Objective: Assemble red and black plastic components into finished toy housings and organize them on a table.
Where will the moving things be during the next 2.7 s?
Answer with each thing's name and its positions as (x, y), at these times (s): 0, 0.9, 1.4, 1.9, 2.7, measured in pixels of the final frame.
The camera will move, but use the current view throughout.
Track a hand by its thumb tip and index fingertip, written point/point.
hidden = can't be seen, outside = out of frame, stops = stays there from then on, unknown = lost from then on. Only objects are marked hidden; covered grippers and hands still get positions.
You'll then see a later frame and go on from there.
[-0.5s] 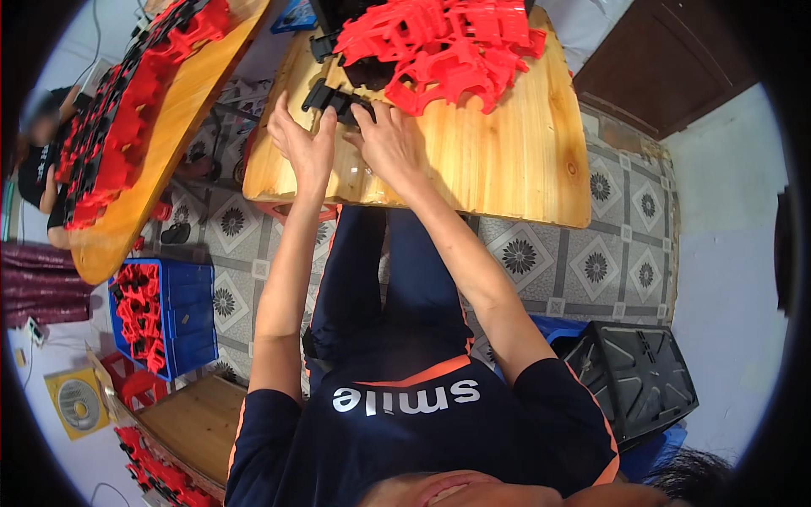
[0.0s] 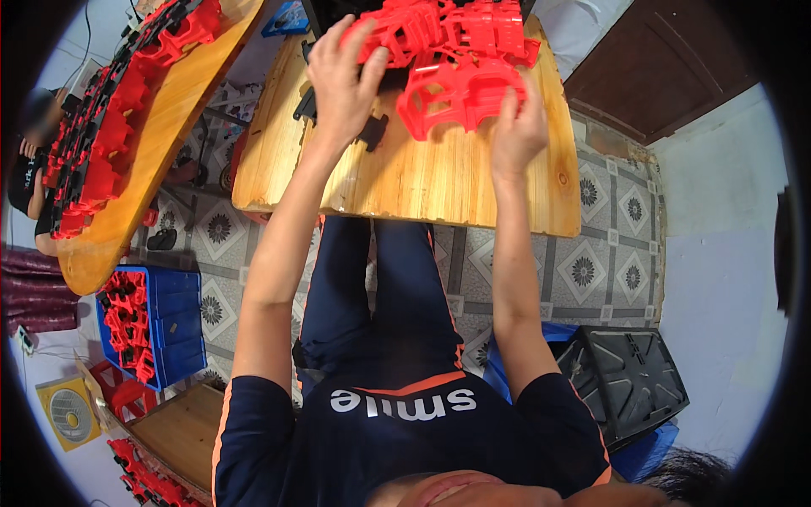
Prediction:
black plastic base plate: (342, 119) (314, 159) (302, 195) (305, 223) (50, 272)
red plastic housing shell: (459, 96) (310, 193) (322, 204) (319, 205) (57, 270)
left hand: (381, 55)/(370, 23) (255, 211)/(244, 187) (283, 209)/(260, 179) (259, 224)/(238, 190) (40, 280)/(42, 285)
right hand: (507, 95)/(523, 78) (348, 176)/(339, 161) (336, 230)/(323, 210) (298, 193)/(287, 143) (237, 163)/(211, 137)

